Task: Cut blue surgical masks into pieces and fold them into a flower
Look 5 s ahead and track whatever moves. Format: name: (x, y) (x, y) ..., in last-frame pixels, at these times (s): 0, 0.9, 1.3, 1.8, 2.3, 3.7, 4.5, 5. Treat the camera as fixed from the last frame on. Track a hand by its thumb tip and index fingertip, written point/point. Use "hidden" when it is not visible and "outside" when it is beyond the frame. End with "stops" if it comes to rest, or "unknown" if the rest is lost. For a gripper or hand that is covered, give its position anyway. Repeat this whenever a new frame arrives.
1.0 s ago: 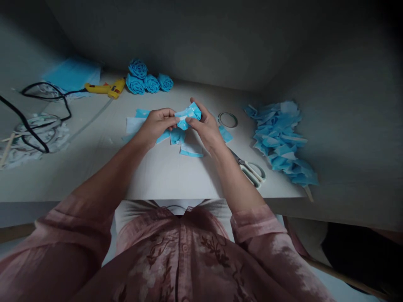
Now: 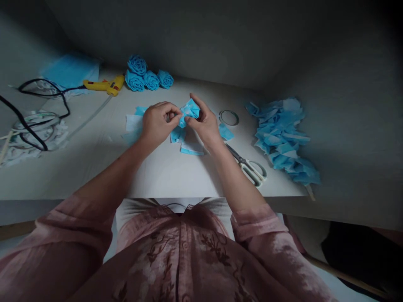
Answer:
crumpled blue mask piece: (190, 112) (190, 111) (189, 111) (183, 106) (178, 109) (178, 110) (189, 112) (191, 112)
left hand: (178, 117)/(181, 118) (171, 109)/(173, 110) (176, 113)/(174, 118) (177, 113)/(176, 115) (180, 116)/(179, 118) (180, 115)/(179, 118) (180, 112)/(177, 116) (180, 116)/(175, 120)
right hand: (181, 114)/(188, 94) (183, 112)/(189, 94) (186, 110)/(188, 96) (185, 114)/(182, 117) (184, 116)/(181, 119) (185, 115)/(181, 118) (186, 111)/(192, 94) (185, 114)/(192, 93)

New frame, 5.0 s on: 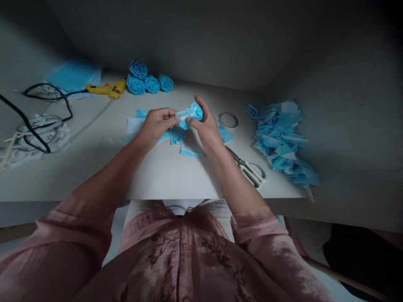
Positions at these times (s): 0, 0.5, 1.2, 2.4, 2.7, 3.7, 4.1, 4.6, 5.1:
crumpled blue mask piece: (190, 114) (192, 113) (184, 111) (183, 113) (185, 111) (183, 111) (182, 111) (176, 98) (175, 95)
small white strip: (186, 116) (189, 113) (183, 116) (186, 115) (200, 104) hidden hidden (172, 71) (209, 104)
left hand: (179, 118)/(175, 122) (180, 115)/(178, 122) (178, 117)/(177, 119) (177, 119)/(178, 119) (174, 115)/(173, 118) (180, 117)/(179, 120) (177, 117)/(177, 119) (172, 102)/(169, 108) (169, 100)/(165, 107)
right hand: (185, 116)/(191, 96) (186, 114)/(191, 96) (187, 113)/(186, 115) (189, 114)/(186, 118) (206, 103)/(202, 109) unknown

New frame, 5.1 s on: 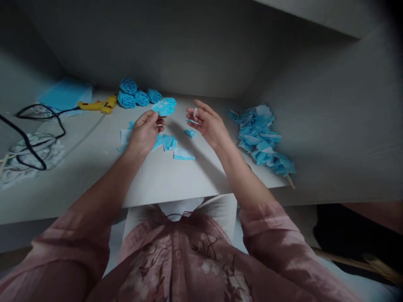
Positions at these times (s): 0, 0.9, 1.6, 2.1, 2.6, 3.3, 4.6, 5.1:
crumpled blue mask piece: (165, 107) (177, 121) stops
small white strip: (196, 112) (206, 114) (178, 115) hidden hidden hidden hidden hidden
square blue and white mask piece: (169, 143) (169, 143) (169, 143) (169, 143) (169, 143) (169, 143) (177, 140) (173, 135)
left hand: (160, 112)/(157, 118) (168, 124)/(167, 130) (176, 117)/(175, 119) unknown
right hand: (197, 106)/(194, 101) (209, 109)/(199, 107) (201, 118)/(192, 111) (225, 109)/(213, 103) (214, 112)/(210, 107) (170, 139)/(168, 132) (179, 132)/(181, 133) (175, 136)/(173, 130)

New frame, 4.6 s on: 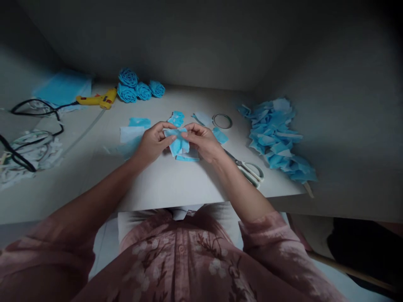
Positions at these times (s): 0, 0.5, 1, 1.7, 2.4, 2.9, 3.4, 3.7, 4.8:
square blue and white mask piece: (178, 141) (173, 135) (171, 125) (170, 123) (170, 124) (167, 122) (166, 122) (168, 123) (179, 133)
left hand: (177, 138)/(175, 131) (174, 133)/(172, 122) (174, 137)/(169, 116) (174, 136)/(168, 115) (178, 134)/(167, 112) (176, 133)/(166, 112) (176, 133)/(164, 112) (174, 134)/(167, 112) (183, 144)/(173, 114)
right hand: (180, 132)/(182, 132) (175, 137)/(174, 128) (186, 124)/(187, 125) (179, 135)/(181, 140) (178, 136)/(179, 140) (176, 136)/(179, 140) (182, 137)/(180, 139) (177, 139)/(180, 142) (174, 139)/(174, 123)

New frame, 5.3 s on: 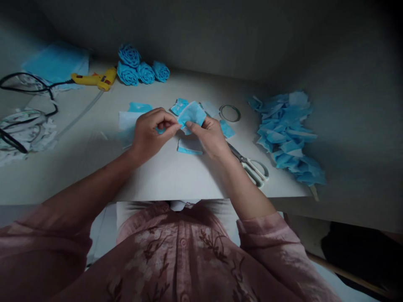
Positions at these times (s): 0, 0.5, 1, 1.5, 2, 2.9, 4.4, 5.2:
square blue and white mask piece: (192, 116) (191, 116) (192, 123) (194, 120) (211, 109) (204, 111) (188, 119) (196, 120)
left hand: (179, 123)/(174, 126) (181, 128)/(181, 130) (184, 130)/(180, 133) (185, 128)/(182, 133) (154, 102)/(158, 105) (83, 94)/(70, 61) (188, 112)/(181, 123) (191, 113)/(190, 118)
right hand: (183, 120)/(186, 125) (182, 119)/(188, 128) (178, 121)/(184, 131) (178, 118)/(177, 121) (201, 105)/(198, 109) (193, 112)/(191, 108) (198, 110)/(193, 112) (195, 110)/(193, 115)

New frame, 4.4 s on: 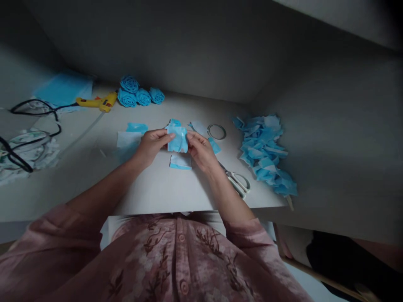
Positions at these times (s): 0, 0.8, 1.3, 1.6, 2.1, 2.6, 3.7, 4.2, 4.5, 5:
square blue and white mask piece: (178, 139) (185, 140) (181, 141) (177, 140) (177, 136) (180, 137) (180, 137) (174, 130) stops
left hand: (178, 134)/(172, 142) (180, 135)/(180, 137) (183, 141)/(183, 142) (181, 137)/(175, 143) (177, 132)/(175, 136) (174, 130)/(173, 132) (179, 134)/(172, 141) stops
right hand: (185, 134)/(182, 133) (184, 133)/(182, 136) (181, 137)/(180, 133) (184, 134)/(180, 128) (181, 136)/(183, 124) (173, 143)/(180, 123) (178, 145)/(174, 143) (180, 137)/(182, 140) (181, 136)/(184, 132) (177, 141)/(177, 130)

